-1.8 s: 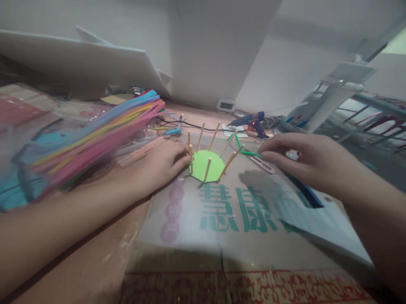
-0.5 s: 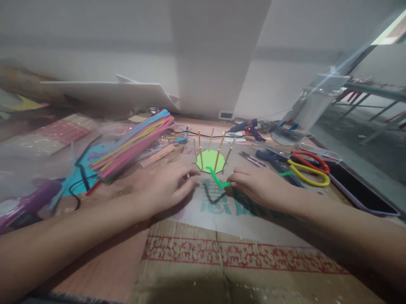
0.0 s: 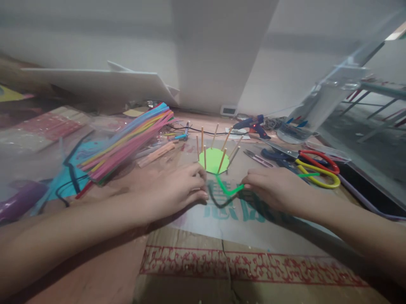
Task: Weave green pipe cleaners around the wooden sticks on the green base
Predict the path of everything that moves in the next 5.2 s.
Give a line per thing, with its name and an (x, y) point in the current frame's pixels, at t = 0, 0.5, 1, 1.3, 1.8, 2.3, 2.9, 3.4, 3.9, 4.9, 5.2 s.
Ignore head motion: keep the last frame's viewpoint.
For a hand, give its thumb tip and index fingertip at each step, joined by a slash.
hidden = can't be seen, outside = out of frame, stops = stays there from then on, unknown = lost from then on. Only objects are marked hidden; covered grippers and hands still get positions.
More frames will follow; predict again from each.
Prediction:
green pipe cleaner: (242, 187) (241, 187) (258, 172) (267, 179) (273, 178) (236, 180) (236, 177) (239, 176) (232, 180) (228, 174) (226, 173)
left hand: (211, 195)/(206, 198) (211, 191)/(206, 197) (211, 195)/(203, 195) (210, 194)/(211, 197) (207, 183)/(203, 186) (204, 169)/(205, 172) (204, 167)/(207, 168) (202, 179)/(208, 176) (211, 186)/(207, 185) (202, 164)/(202, 167) (199, 168)/(204, 164)
right hand: (246, 185)/(248, 192) (245, 184)/(248, 193) (220, 197)/(220, 197) (219, 198)/(224, 201) (227, 192)/(224, 195) (238, 182)/(235, 181) (237, 179)/(233, 176) (240, 174)/(238, 181) (231, 183)/(227, 178) (232, 176)/(233, 177) (229, 176)/(229, 175)

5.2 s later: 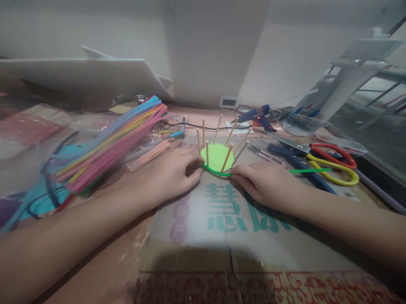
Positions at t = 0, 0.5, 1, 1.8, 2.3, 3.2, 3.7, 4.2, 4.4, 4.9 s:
green pipe cleaner: (231, 175) (233, 171) (227, 172) (232, 171) (272, 171) (268, 165) (262, 168) (232, 178) (250, 173) (250, 169)
blue hot glue gun: (256, 114) (256, 114) (256, 114) (256, 114) (256, 114) (253, 114) (325, 113) (269, 184) (258, 184) (251, 185)
left hand: (199, 170)/(205, 165) (207, 167)/(210, 167) (206, 167)/(210, 167) (205, 167)/(208, 166) (205, 167)/(208, 168) (209, 171)/(211, 173) (205, 173)/(208, 175) (205, 177)/(207, 178) stops
right hand: (234, 179)/(233, 177) (234, 175)/(237, 175) (232, 173)/(229, 171) (235, 172)/(232, 171) (277, 132)/(284, 131) (251, 127)/(255, 125) (289, 125)/(284, 126) (255, 195)/(259, 191) (248, 195)/(253, 190) (244, 193)/(249, 185)

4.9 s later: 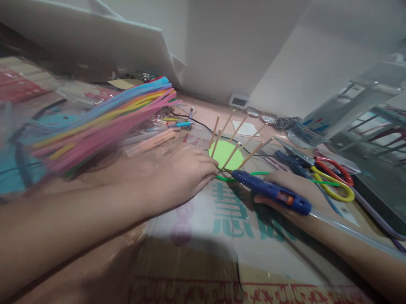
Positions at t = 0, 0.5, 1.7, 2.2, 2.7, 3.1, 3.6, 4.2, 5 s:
green pipe cleaner: (263, 173) (264, 172) (265, 172) (243, 180) (285, 177) (280, 175) (279, 175) (254, 178) (252, 168)
blue hot glue gun: (270, 191) (267, 190) (267, 189) (299, 186) (273, 135) (265, 120) stops
left hand: (216, 176)/(216, 178) (217, 176)/(216, 177) (217, 175)/(216, 177) (215, 174)/(216, 177) (218, 176)/(215, 174) (218, 174)/(216, 174) (219, 173)/(216, 173) (218, 169)/(215, 170) (223, 173)/(216, 169)
right hand: (255, 197)/(258, 190) (256, 196)/(256, 191) (256, 195)/(259, 192) (272, 194)/(278, 189) unknown

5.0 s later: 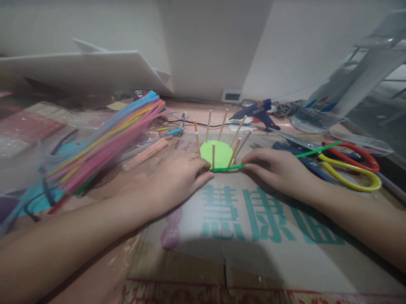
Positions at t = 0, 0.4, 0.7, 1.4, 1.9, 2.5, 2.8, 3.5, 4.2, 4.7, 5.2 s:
green pipe cleaner: (243, 166) (242, 168) (242, 169) (249, 164) (261, 162) (271, 160) (273, 162) (273, 163) (296, 162) (298, 160) (298, 160)
left hand: (212, 175)/(208, 172) (211, 173)/(207, 172) (209, 171)/(207, 171) (209, 171)/(208, 171) (208, 170)/(210, 170) (208, 170)/(213, 170) stops
right hand: (243, 166)/(241, 167) (244, 168)/(241, 169) (244, 168)/(242, 168) (241, 169)/(243, 164) (238, 187)/(228, 184) (234, 183)/(226, 180) (233, 183)/(220, 174) (232, 182)/(220, 173) (237, 176)/(238, 173) (241, 171)/(239, 173) (243, 165)/(242, 167)

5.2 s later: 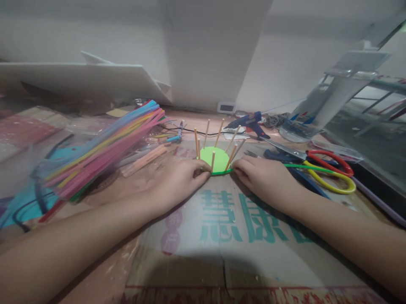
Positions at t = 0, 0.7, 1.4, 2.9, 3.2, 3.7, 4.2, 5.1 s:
green pipe cleaner: (286, 165) (268, 164) (265, 167) (266, 182) (271, 183) (293, 187) (286, 181) (286, 184)
right hand: (238, 171)/(237, 173) (232, 182)/(226, 177) (233, 182)/(225, 180) (251, 151)/(244, 145) (240, 151)/(236, 135) (225, 186)/(225, 182) (228, 182)/(227, 184) (228, 182)/(227, 185)

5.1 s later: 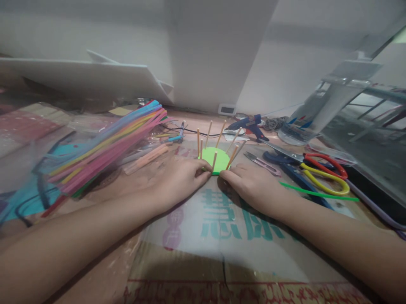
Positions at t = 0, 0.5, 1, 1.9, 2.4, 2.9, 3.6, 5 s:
green pipe cleaner: (284, 185) (283, 175) (284, 174) (281, 174) (280, 173) (280, 174) (281, 175) (290, 178)
left hand: (209, 173)/(213, 174) (207, 172)/(212, 173) (207, 174)/(211, 173) (209, 172)/(212, 173) (202, 175)/(207, 174) (199, 167)/(200, 172) (207, 173)/(205, 174) (208, 170)/(211, 171)
right hand: (228, 182)/(227, 185) (232, 175)/(229, 173) (231, 173)/(227, 169) (230, 172)/(224, 171) (229, 172)/(223, 171) (230, 172)/(224, 171) (229, 172)/(224, 171) (232, 172)/(233, 170)

